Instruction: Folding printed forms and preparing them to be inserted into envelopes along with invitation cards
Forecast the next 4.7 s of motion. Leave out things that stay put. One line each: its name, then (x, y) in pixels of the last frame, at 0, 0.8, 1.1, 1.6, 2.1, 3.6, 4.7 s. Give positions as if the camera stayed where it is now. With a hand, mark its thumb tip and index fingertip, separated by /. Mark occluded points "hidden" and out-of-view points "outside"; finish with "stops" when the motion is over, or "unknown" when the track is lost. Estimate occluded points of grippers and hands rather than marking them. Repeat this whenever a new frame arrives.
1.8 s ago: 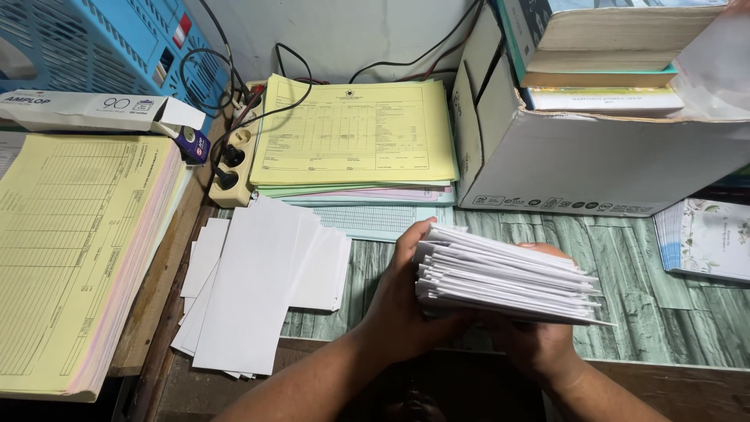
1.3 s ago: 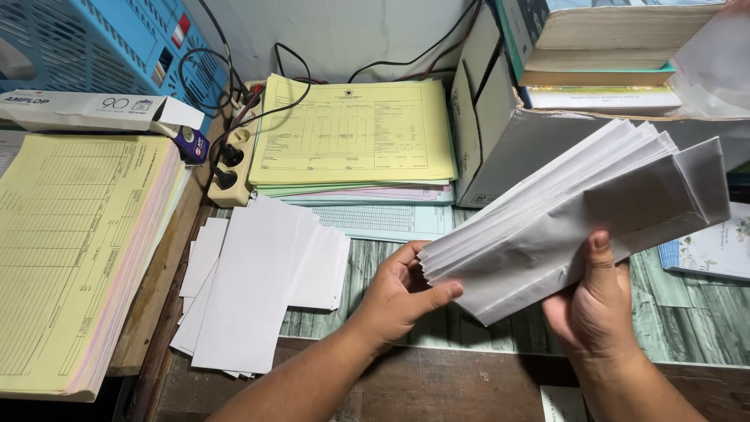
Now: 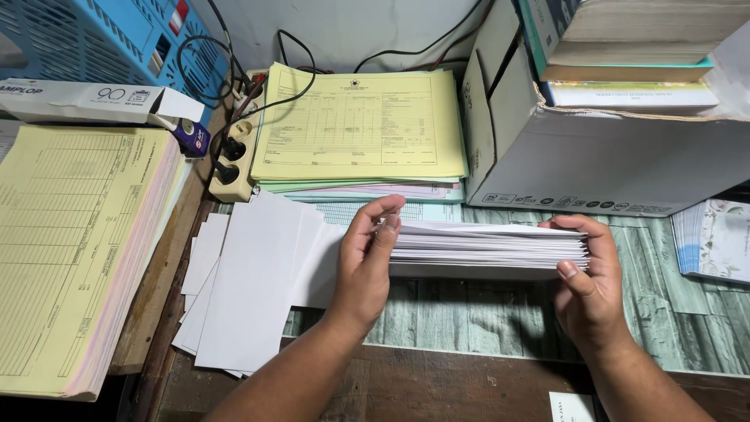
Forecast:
stack of white envelopes: (486, 247) (493, 249) (494, 254) (492, 256) (478, 249) (559, 256) (589, 243)
white envelope with blue-patterned flap strip: hidden hidden hidden hidden hidden (555, 259) (570, 250)
left hand: (398, 225)/(401, 203) (397, 237)/(408, 234) (394, 243)/(401, 248) (402, 265)/(393, 202) (428, 260)/(402, 230) (422, 248)/(418, 209) (458, 293)/(464, 278)
right hand: (564, 269)/(565, 225) (586, 235)/(581, 236) (580, 251)/(559, 250) (644, 281)/(588, 203) (622, 240)/(543, 221) (618, 256)/(621, 214) (597, 305)/(586, 275)

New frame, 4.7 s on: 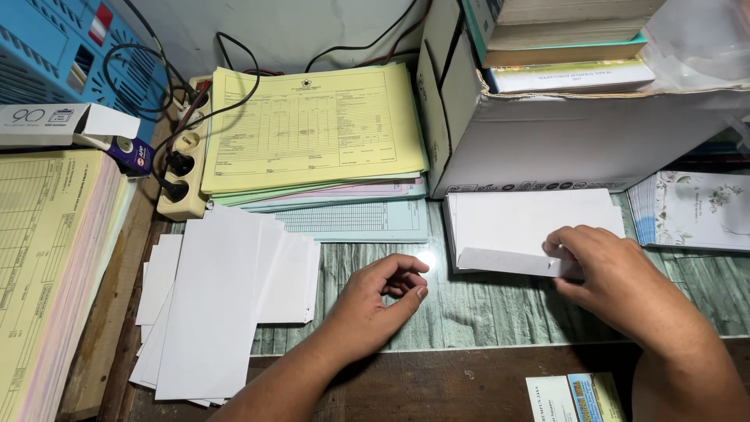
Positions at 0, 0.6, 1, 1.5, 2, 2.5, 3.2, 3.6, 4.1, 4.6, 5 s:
white envelope with blue-patterned flap strip: (533, 232) (465, 303) (445, 320) (447, 319) (444, 319) (440, 308) (430, 299) (440, 308) (423, 312) (427, 326) (433, 329)
folded yellow printed form: hidden hidden hidden (440, 298) hidden hidden (457, 261) hidden hidden hidden hidden
left hand: (423, 291)/(428, 274) (432, 315)/(415, 246) (420, 318)/(414, 240) (439, 328)/(426, 248) (434, 319)/(423, 251) (443, 330)/(419, 250) (438, 319)/(406, 247) (441, 320)/(416, 253) (418, 289)/(403, 240) (406, 288)/(420, 268) (428, 305)/(429, 296)
right hand: (563, 284)/(550, 255) (485, 303)/(495, 311) (462, 311)/(468, 319) (469, 365)/(442, 299) (459, 364)/(440, 300) (457, 352)/(447, 299) (465, 362)/(441, 295) (470, 369)/(447, 301) (482, 308)/(479, 249) (483, 314)/(471, 303) (495, 320)/(476, 316)

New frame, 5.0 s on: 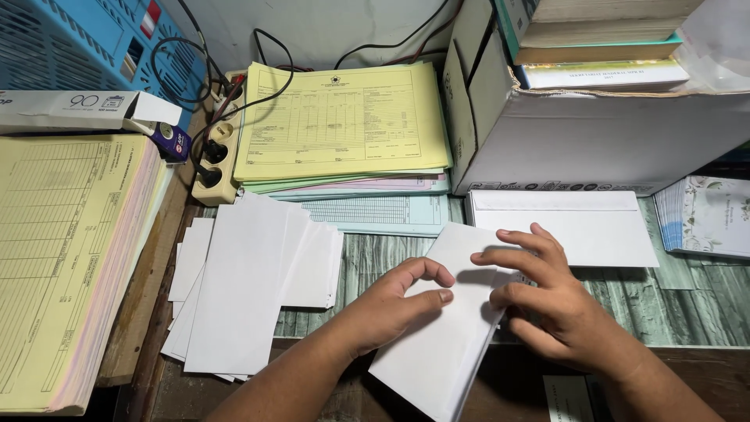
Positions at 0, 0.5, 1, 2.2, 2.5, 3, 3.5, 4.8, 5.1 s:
stack of white envelopes: (564, 226) (564, 226) (564, 226) (564, 226) (564, 226) (559, 226) (556, 231) (502, 316) (504, 311)
white envelope with blue-patterned flap strip: (451, 319) (462, 295) (449, 290) (560, 242) (558, 225) (559, 224) (560, 228) hidden hidden
left hand: (447, 295)/(449, 287) (438, 283)/(441, 280) (455, 303)/(445, 278) (467, 254)/(456, 208) (493, 257)/(460, 208) (468, 236)/(458, 209) (493, 233)/(469, 219) (419, 344)/(424, 297) (426, 336)/(427, 298)
right hand: (514, 312)/(495, 308) (535, 263)/(544, 215) (527, 275)/(492, 260) (637, 222)/(650, 207) (639, 214)/(660, 213) (624, 213)/(643, 199) (616, 216)/(629, 205) (597, 342)/(564, 281) (599, 227)/(609, 206)

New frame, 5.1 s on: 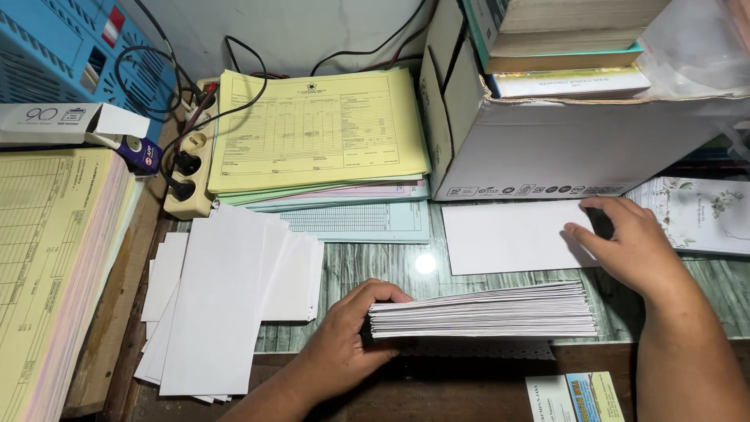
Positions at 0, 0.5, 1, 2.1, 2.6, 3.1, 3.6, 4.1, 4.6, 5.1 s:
stack of white envelopes: (483, 315) (480, 316) (482, 316) (484, 314) (463, 288) (292, 293) (202, 294) (234, 275) (219, 285) (200, 301)
white envelope with blue-patterned flap strip: hidden hidden hidden hidden (467, 300) (291, 297) (194, 298) (227, 280) (211, 290) (190, 301)
plain white envelope: (523, 236) (511, 253) (520, 254) (459, 283) hidden hidden hidden hidden hidden hidden
left hand: (408, 343)/(407, 305) (405, 341)/(406, 306) (403, 340)/(406, 303) (397, 342)/(392, 298) (391, 297)/(383, 275) (220, 333)/(218, 299) (142, 353)/(92, 352) (226, 344)/(175, 313) (230, 362)/(120, 307) (218, 360)/(192, 349)
right hand: (573, 226)/(583, 205) (546, 285)/(555, 232) (575, 282)/(574, 258) (594, 313)/(521, 288) (537, 292)/(523, 262) (375, 244)/(351, 228) (251, 247)/(255, 213) (327, 267)/(314, 228) (263, 250)/(258, 209) (274, 263)/(254, 215)

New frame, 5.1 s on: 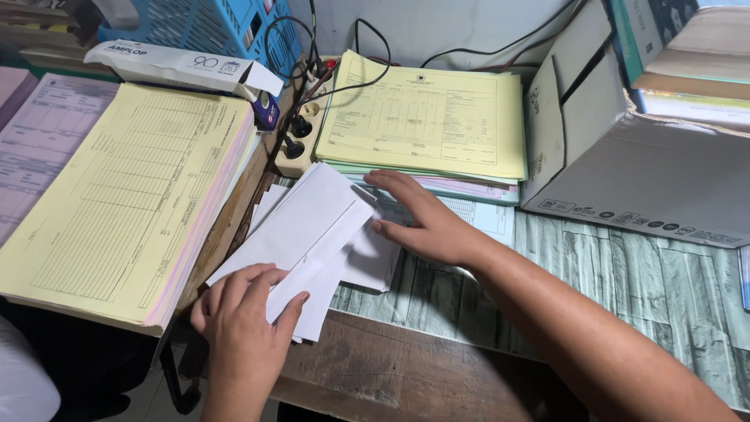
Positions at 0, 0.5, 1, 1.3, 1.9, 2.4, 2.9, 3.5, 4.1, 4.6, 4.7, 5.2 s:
white envelope with blue-patterned flap strip: (293, 240) (428, 241) (512, 293) (504, 286) (507, 277) (485, 268) (504, 290) (487, 285) (505, 277) (504, 277) (512, 282) (551, 295)
folded yellow printed form: hidden hidden hidden (510, 279) (543, 282) (570, 285) (619, 335) (620, 343) (606, 340) (608, 347) (612, 348) (724, 343)
left hand: (306, 298)/(287, 282) (424, 311)/(430, 310) (521, 324)/(489, 225) (501, 303)/(468, 214) (518, 312)/(474, 216) (512, 292)/(451, 205) (485, 271)/(480, 268) (475, 258)/(457, 249) (477, 257)/(478, 247) (479, 258)/(487, 252) (469, 265)/(492, 258) (526, 314)/(514, 322)
right hand: (378, 223)/(365, 177) (524, 310)/(486, 268) (527, 299)/(529, 312) (530, 293)/(538, 269) (522, 286)/(519, 279) (610, 278)/(613, 287) (595, 282)/(573, 264) (578, 276)/(559, 299) (577, 275)/(556, 265) (576, 285)/(532, 286) (580, 285)/(538, 284) outside/(710, 255)

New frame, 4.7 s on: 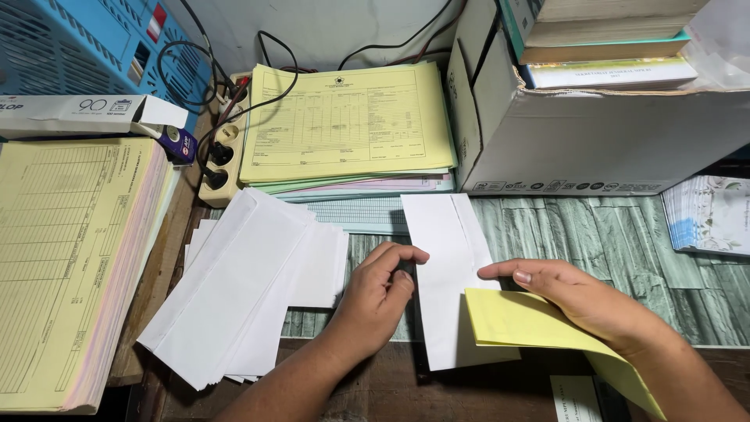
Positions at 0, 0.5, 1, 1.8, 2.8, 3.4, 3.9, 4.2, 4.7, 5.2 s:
white envelope with blue-patterned flap strip: (455, 279) (496, 284) (542, 242) (563, 234) stops
folded yellow printed form: (554, 328) (651, 303) (661, 309) (483, 288) (442, 328) (429, 344) (446, 355) (466, 365) (484, 376) (468, 345)
left hand: (404, 274)/(426, 261) (473, 309)/(461, 320) (540, 290)/(558, 278) (465, 308)/(476, 288) (461, 308)/(439, 310) (446, 300)/(430, 312) (464, 318)/(450, 332) (465, 314)/(462, 337) (441, 330)/(434, 297) (423, 313)/(412, 244)
right hand: (515, 272)/(480, 275) (676, 233)/(628, 218) (695, 220)/(636, 223) (522, 269)/(520, 257) (478, 312)/(481, 236) (477, 314)/(466, 312) (464, 318)/(466, 327) (462, 334)/(471, 326) (490, 343)/(470, 312) (493, 338)/(470, 305)

